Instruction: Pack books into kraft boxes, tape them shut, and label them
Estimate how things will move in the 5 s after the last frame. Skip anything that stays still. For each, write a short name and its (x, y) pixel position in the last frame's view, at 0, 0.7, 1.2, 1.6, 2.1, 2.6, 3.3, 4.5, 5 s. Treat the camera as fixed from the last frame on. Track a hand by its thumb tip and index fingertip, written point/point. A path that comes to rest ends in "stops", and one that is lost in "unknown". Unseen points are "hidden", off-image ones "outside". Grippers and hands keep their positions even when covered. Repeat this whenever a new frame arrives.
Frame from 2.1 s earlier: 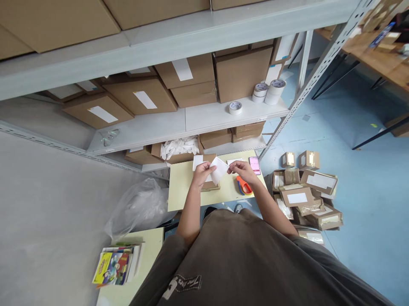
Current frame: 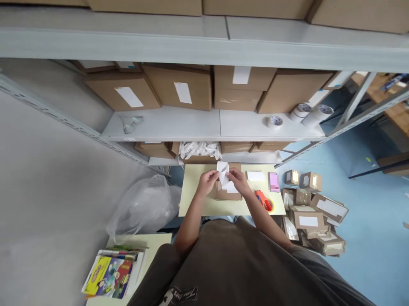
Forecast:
white adhesive label: (223, 177) (155, 174) (184, 180) (229, 184) (233, 188) (235, 188) (232, 187) hidden hidden
white label backing paper: (226, 173) (186, 156) hidden hidden hidden hidden hidden hidden hidden
small taped kraft box: (228, 183) (228, 183) (228, 183) (228, 183) (228, 183) (228, 183) (228, 183) (217, 179) (280, 194)
left hand: (221, 173)/(220, 176) (148, 176)/(155, 177) (178, 182)/(178, 181) (224, 194)/(221, 186) (231, 192)/(230, 196) (231, 191)/(230, 195) (235, 197)/(236, 184) (212, 196)/(205, 181) (270, 211)/(268, 190)
right hand: (225, 174)/(225, 173) (183, 146)/(190, 151) (195, 176)/(196, 182) (228, 191)/(229, 193) (239, 196)/(239, 193) (239, 196)/(242, 194) (236, 195)/(237, 185) unknown

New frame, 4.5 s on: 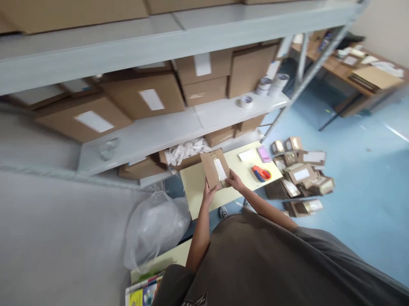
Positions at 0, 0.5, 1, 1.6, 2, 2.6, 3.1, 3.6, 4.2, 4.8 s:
small taped kraft box: (216, 169) (272, 158) (349, 196) (346, 213) (259, 206) stops
orange and blue tape dispenser: (260, 174) (260, 174) (260, 174) (260, 174) (260, 174) (260, 174) (260, 174) (261, 171) (257, 168) (240, 162)
left hand: (218, 185)/(206, 175) (270, 175)/(262, 159) (345, 200)/(339, 187) (354, 202)/(342, 190) (331, 185)/(323, 174) (261, 160)/(254, 152) (237, 159)/(231, 152) (251, 164)/(244, 158) (245, 174)/(242, 170) (228, 159)/(228, 153)

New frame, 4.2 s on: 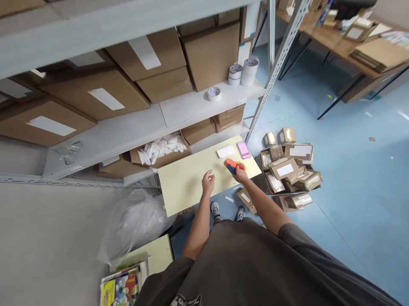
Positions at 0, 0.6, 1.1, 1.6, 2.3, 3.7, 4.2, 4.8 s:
orange and blue tape dispenser: (233, 167) (200, 163) (189, 158) (190, 134) (186, 107) (191, 108) stops
left hand: (214, 174)/(213, 169) (184, 162)/(187, 154) (172, 154)/(175, 155) (162, 134)/(168, 133) (168, 132)/(148, 126) (163, 218)/(153, 213) outside (140, 303)/(137, 305)
right hand: (233, 174)/(235, 167) (199, 171)/(205, 167) (189, 165)/(192, 160) (194, 141)/(197, 137) (189, 112)/(187, 107) (173, 197)/(165, 194) (132, 283)/(121, 285) (142, 278)/(135, 275)

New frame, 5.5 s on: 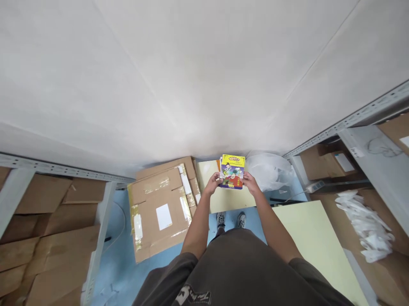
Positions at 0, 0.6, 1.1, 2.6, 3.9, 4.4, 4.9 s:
yellow cartoon-cover book: (232, 172) (304, 193) outside outside (353, 264) (319, 244) (308, 209)
left hand: (224, 180)/(223, 175) (282, 201)/(285, 180) (388, 303)/(394, 276) outside (339, 257)/(343, 240) (310, 237)/(306, 227) unknown
right hand: (239, 179)/(240, 173) (318, 220)/(319, 204) outside outside (372, 293)/(373, 288) (330, 267)/(324, 261) (322, 226)/(316, 221)

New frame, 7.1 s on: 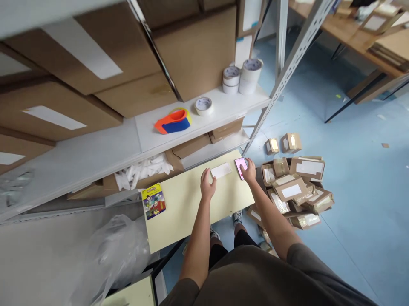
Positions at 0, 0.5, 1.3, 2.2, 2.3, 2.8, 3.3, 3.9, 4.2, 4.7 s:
orange and blue tape dispenser: (173, 122) (173, 122) hidden (229, 190) (235, 191) (245, 190) stops
translucent white wrapping sheet: hidden hidden hidden hidden hidden hidden hidden hidden (123, 276) (91, 301)
left hand: (214, 177)/(210, 168) (162, 183)/(154, 169) (127, 191)/(120, 177) (173, 208)/(172, 196) (178, 210)/(178, 199) (178, 220)/(176, 208) (132, 292)/(126, 280) (103, 305)/(100, 297) outside outside
right hand: (240, 166)/(244, 158) (191, 168)/(191, 155) unknown

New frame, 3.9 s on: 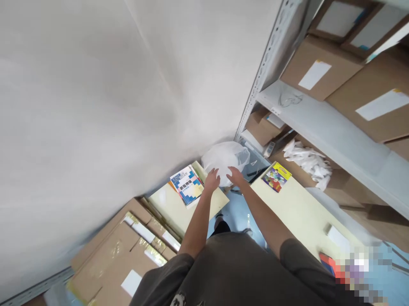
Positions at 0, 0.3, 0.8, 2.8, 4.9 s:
yellow cartoon-cover book: (276, 177) (276, 177) (276, 177) (276, 177) (265, 199)
translucent white wrapping sheet: hidden (218, 171) (236, 175) (290, 223) (291, 224)
left hand: (219, 176)/(219, 170) (209, 182)/(212, 176) (219, 174)/(213, 165) (258, 205)/(260, 194) (253, 201)/(251, 196)
right hand: (227, 174)/(227, 167) (217, 169)/(216, 169) (245, 177)/(242, 171) unknown

